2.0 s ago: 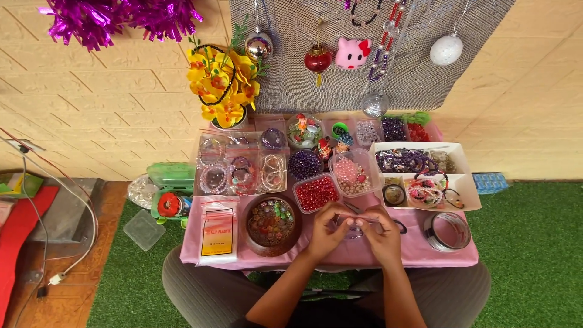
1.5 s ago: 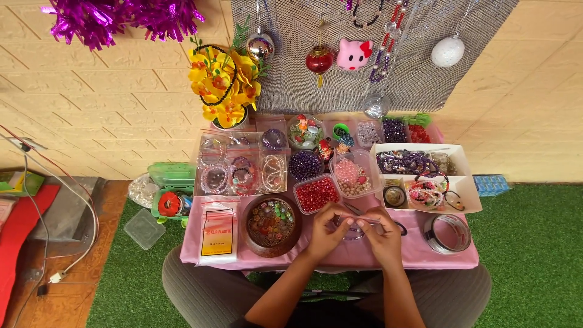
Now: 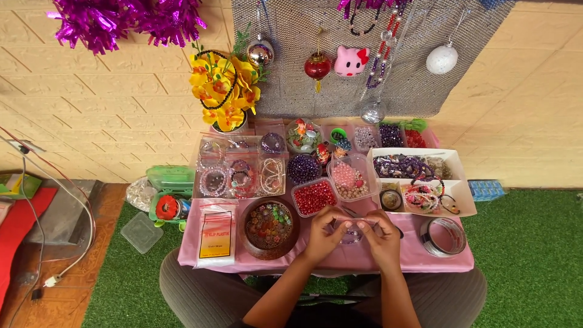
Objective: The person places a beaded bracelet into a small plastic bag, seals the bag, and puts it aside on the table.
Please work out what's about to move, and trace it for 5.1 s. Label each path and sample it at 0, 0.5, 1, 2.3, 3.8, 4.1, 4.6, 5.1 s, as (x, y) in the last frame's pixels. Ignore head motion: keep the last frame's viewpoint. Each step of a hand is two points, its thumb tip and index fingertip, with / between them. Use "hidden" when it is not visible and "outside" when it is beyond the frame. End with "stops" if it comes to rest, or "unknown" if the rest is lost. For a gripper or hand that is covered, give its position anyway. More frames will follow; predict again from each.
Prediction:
bagged purple beaded bracelet: (351, 233) (351, 234) (350, 236) (353, 231) (266, 170) (266, 169) (272, 167) (273, 169)
left hand: (351, 223)/(351, 220) (352, 223)/(350, 220) (352, 223)/(352, 221) (346, 222)/(351, 220) (262, 167)/(257, 153) (257, 159)/(246, 142) (281, 177)/(269, 155) (280, 186)/(275, 163)
right hand: (360, 223)/(362, 222) (359, 223)/(358, 223) (355, 224)/(356, 221) (370, 220)/(363, 219) (401, 220)/(392, 212) (403, 218)/(395, 211) (405, 220)/(397, 212) (415, 219)/(409, 212)

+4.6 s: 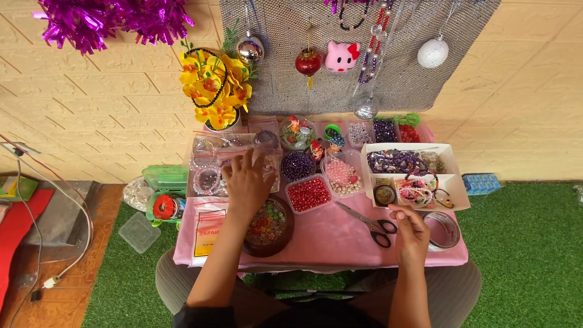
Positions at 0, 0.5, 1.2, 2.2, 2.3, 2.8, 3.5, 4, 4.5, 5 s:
pack of zip bags with yellow label: (206, 234) (206, 234) (206, 234) (206, 234) (210, 235) (263, 225) (311, 237) (270, 232) (212, 235) (210, 237)
small clear zip bag: hidden hidden hidden hidden hidden hidden (338, 224) (371, 202) (378, 205) (358, 209)
left hand: (275, 174)/(263, 152) (274, 183)/(269, 160) (274, 181)/(272, 159) (217, 230)/(187, 221) (213, 231)/(186, 219) (261, 239)/(240, 208) (310, 244)/(309, 215) (271, 245)/(257, 212) (215, 225)/(192, 209) (285, 215)/(302, 207)
right hand: (399, 214)/(391, 207) (409, 213)/(403, 207) (429, 214)/(425, 207) (392, 213)/(386, 207) (393, 212)/(387, 207) (370, 215)/(366, 208) (367, 218)/(364, 214) (408, 216)/(405, 213) (408, 213)/(407, 212) (375, 220)/(375, 216)

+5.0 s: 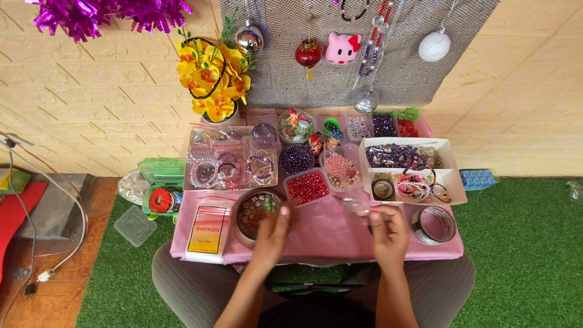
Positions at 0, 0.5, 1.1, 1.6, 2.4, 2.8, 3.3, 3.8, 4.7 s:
small clear zip bag: (356, 204) (330, 211) (328, 209) (331, 207) (322, 214) (324, 213) (323, 211) (324, 208) (321, 195)
left hand: (284, 209)/(301, 201) (321, 202)/(327, 210) (333, 222)/(328, 197) (343, 224)/(336, 218) (332, 222)/(329, 228) (331, 221)/(322, 229) (320, 218)/(316, 229) (326, 221)/(321, 228) (332, 200)/(316, 178)
right hand: (373, 215)/(373, 210) (338, 228)/(337, 229) (350, 215)/(349, 211) (358, 210)/(359, 207) (339, 220)/(339, 221) (338, 219)/(337, 222) (345, 213)/(332, 214) (345, 213)/(334, 199) (336, 221)/(327, 208)

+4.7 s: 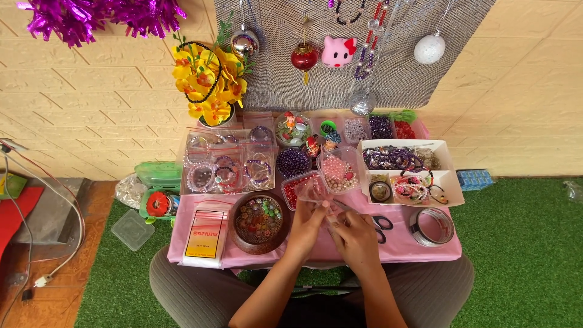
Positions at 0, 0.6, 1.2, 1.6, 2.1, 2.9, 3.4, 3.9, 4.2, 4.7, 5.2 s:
small clear zip bag: (318, 198) (319, 193) (328, 195) (330, 194) (330, 194) (299, 197) (294, 199) (292, 199) (296, 199) (308, 194) (309, 195)
pale pink beaded bracelet: (410, 190) (410, 190) (410, 190) (410, 190) (410, 190) (410, 190) (410, 190) (419, 178) (421, 176) (369, 210) (342, 225)
left hand: (329, 203)/(313, 180) (321, 196)/(310, 177) (346, 224)/(342, 208) (323, 220)/(313, 196) (330, 225)/(316, 198) (314, 208)/(311, 192) (299, 204)/(302, 190) (296, 205)/(300, 190) (297, 202)/(306, 188) (306, 196)/(323, 177) (310, 206)/(317, 178)
right hand: (333, 224)/(324, 211) (342, 218)/(328, 212) (337, 220)/(335, 212) (347, 218)/(340, 199) (348, 214)/(341, 199) (349, 228)/(335, 217) (407, 188)/(409, 181) (428, 172)/(426, 166) (435, 172)/(437, 164) (378, 201)/(371, 197) (349, 216)/(340, 215)

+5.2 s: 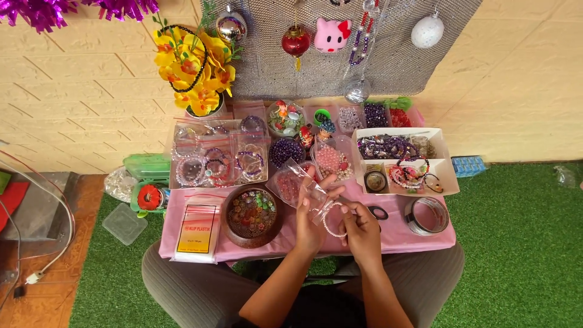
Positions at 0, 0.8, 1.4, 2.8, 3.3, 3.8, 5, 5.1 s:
small clear zip bag: (303, 188) (307, 200) (315, 189) (323, 189) (323, 188) (340, 200) (335, 208) (336, 209)
pale pink beaded bracelet: (338, 220) (334, 213) (336, 204) (334, 197) (332, 195) (347, 203) (341, 210) (342, 212)
left hand: (304, 199)/(311, 169) (327, 214)/(326, 177) (335, 200)/(326, 190) (335, 210)/(323, 202) (338, 209)/(325, 193) (310, 194)/(317, 188) (304, 202)/(316, 203) (308, 199)/(320, 205)
right hand: (345, 207)/(336, 206) (348, 205)/(343, 202) (360, 201)/(355, 206) (348, 207)/(352, 203) (347, 211)/(351, 203) (367, 205)/(367, 201) (357, 208)/(355, 197) (360, 212)/(358, 201)

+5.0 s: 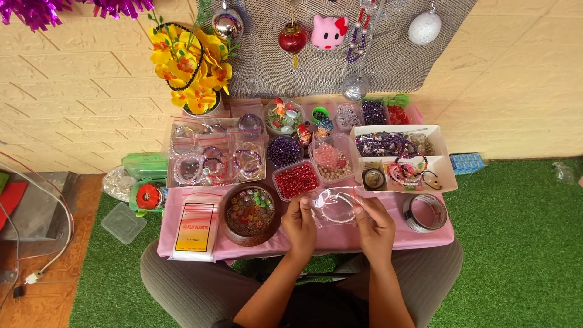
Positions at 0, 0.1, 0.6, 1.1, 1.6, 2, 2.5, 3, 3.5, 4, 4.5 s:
small clear zip bag: (333, 206) (334, 207) (335, 210) (332, 217) (333, 220) (331, 219) (327, 213) (332, 219) (334, 220) stops
pale pink beaded bracelet: (338, 208) (340, 210) (341, 213) (334, 221) (335, 225) (332, 222) (327, 217) (332, 221) hidden hidden hidden
left hand: (303, 201)/(314, 201) (306, 197)/(319, 203) (314, 200)/(302, 180) (328, 208)/(330, 203) (329, 211)/(330, 205) (323, 207)/(324, 202) (305, 198)/(309, 195) (339, 211)/(338, 209) (340, 214)/(340, 210) (339, 215)/(339, 215) (339, 217)/(339, 215)
right hand: (355, 206)/(354, 195) (358, 210)/(357, 199) (354, 213)/(351, 204) (346, 221)/(342, 210) (349, 220)/(345, 215) (350, 219)/(351, 210) (340, 219)/(340, 213) (342, 216)/(341, 211) (345, 216)/(345, 212) stops

